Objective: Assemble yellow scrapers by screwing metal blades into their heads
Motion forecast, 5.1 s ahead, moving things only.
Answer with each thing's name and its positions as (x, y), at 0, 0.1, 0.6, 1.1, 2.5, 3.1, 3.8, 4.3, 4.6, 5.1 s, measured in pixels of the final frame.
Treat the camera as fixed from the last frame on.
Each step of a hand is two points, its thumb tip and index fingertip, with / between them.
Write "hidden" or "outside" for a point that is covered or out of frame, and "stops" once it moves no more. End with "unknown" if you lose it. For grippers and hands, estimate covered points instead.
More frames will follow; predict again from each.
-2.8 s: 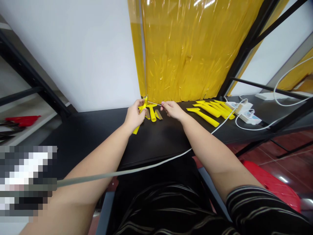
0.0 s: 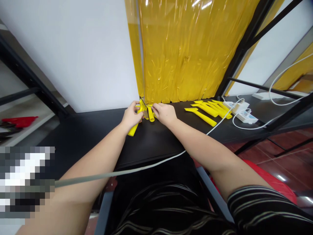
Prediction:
yellow scraper: (138, 117) (137, 118) (135, 121) (134, 117) (138, 108) (142, 113) (178, 107) (194, 121) (194, 117) (194, 110)
yellow scraper: (202, 116) (202, 116) (202, 116) (202, 116) (202, 116) (202, 116) (202, 116) (194, 112) (196, 112) hidden
left hand: (143, 113)/(142, 105) (143, 113)/(140, 106) (142, 106)/(138, 106) (142, 106)/(141, 105) (142, 108)/(142, 105) (139, 101)/(137, 101) (143, 109)/(140, 106) (146, 114)/(147, 110) (148, 116)/(150, 113) (148, 117)/(149, 114)
right hand: (152, 108)/(154, 110) (151, 109)/(153, 111) (150, 110)/(148, 109) (149, 107)/(150, 111) (154, 110)/(154, 112) (147, 116)/(149, 111) (175, 110)/(178, 104) (192, 122)/(195, 117) (196, 120)/(197, 115) (195, 113)/(193, 109)

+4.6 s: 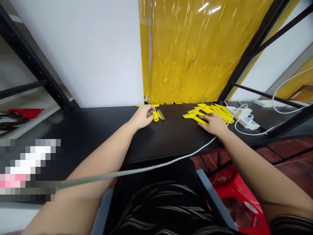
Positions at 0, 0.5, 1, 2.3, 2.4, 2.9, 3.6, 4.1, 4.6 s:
yellow scraper: (198, 119) (197, 113) (199, 110) (206, 114) stops
yellow scraper: (156, 114) (156, 114) (156, 114) (156, 112) (156, 111) (160, 109) (141, 106) stops
left hand: (153, 115)/(154, 112) (152, 117)/(154, 113) (151, 118)/(153, 116) (144, 116)/(146, 115) (145, 116)/(147, 115) (145, 115)/(146, 114) (144, 105)/(144, 106) (141, 107)/(141, 106) (142, 108)/(143, 107)
right hand: (199, 122)/(200, 117) (198, 116)/(196, 112) (199, 113)/(199, 109) (153, 122)/(152, 116) (153, 122)/(154, 116) (159, 116)/(160, 113) (159, 115)/(156, 109) (166, 116)/(164, 115) (164, 116)/(161, 115)

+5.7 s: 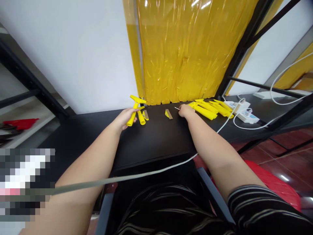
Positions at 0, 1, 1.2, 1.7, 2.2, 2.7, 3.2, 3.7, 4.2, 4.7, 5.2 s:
yellow scraper: (134, 111) (142, 114) (141, 114) (140, 112) (141, 109) (145, 112) (146, 114) stops
metal scraper blade: (170, 114) (170, 113) (170, 113) (171, 107) (166, 106) (160, 109) (158, 109) (160, 109) (162, 109) (162, 109) (159, 113)
left hand: (138, 110)/(139, 111) (142, 115)/(144, 110) (142, 114)/(144, 110) (140, 112)/(141, 108) (141, 115)/(143, 105) (143, 118)/(151, 113) (143, 118)/(152, 114) (142, 118)/(150, 113) (142, 117)/(150, 113) (142, 117)/(150, 113) (144, 118)/(152, 115)
right hand: (180, 113)/(179, 109) (170, 114)/(170, 114) (171, 115)/(170, 112) (169, 107)/(169, 108) (164, 105)/(167, 106) (158, 107)/(162, 111) (156, 110)/(159, 110) (159, 110)/(160, 104) (160, 109)/(162, 105) (160, 109)/(162, 106) (156, 112)/(159, 108)

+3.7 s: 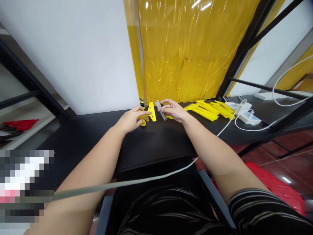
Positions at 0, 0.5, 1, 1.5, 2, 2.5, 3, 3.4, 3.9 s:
metal scraper blade: (161, 110) (162, 110) (163, 110) (160, 114) (159, 114) (160, 116) stops
left hand: (142, 119)/(151, 114) (142, 118)/(151, 114) (143, 119)/(151, 114) (144, 119)/(152, 116) (147, 120)/(155, 118) (149, 122)/(159, 118) stops
right hand: (160, 111)/(161, 105) (161, 110)/(163, 106) (160, 110)/(163, 107) (157, 113)/(160, 109) (155, 113)/(159, 111) (156, 115)/(160, 115) (169, 111)/(168, 112) (170, 118)/(168, 117) (169, 117)/(168, 116)

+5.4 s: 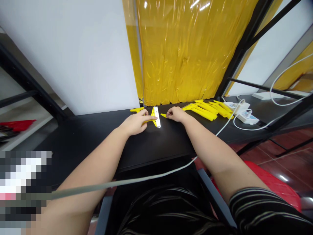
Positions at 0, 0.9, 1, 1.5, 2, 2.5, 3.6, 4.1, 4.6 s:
yellow clamp plate: (166, 116) (168, 116) (167, 116) (165, 116) (165, 113) (162, 109) (157, 116) stops
right hand: (168, 117)/(166, 117) (173, 115)/(171, 115) (170, 116)/(169, 116) (167, 120)/(168, 116) (166, 114)/(166, 113) (162, 109)/(160, 109) (155, 117)/(159, 112) (154, 118)/(159, 114) (155, 115)/(158, 113)

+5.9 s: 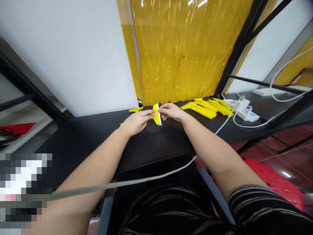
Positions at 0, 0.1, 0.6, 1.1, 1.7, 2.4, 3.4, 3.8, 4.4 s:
right hand: (158, 111)/(159, 112) (165, 108)/(165, 110) (174, 115)/(172, 115) (158, 113)/(159, 112) (157, 113)/(162, 107) (160, 110)/(160, 106) (158, 121)/(158, 120) (156, 120)/(157, 118) (154, 116)/(158, 110)

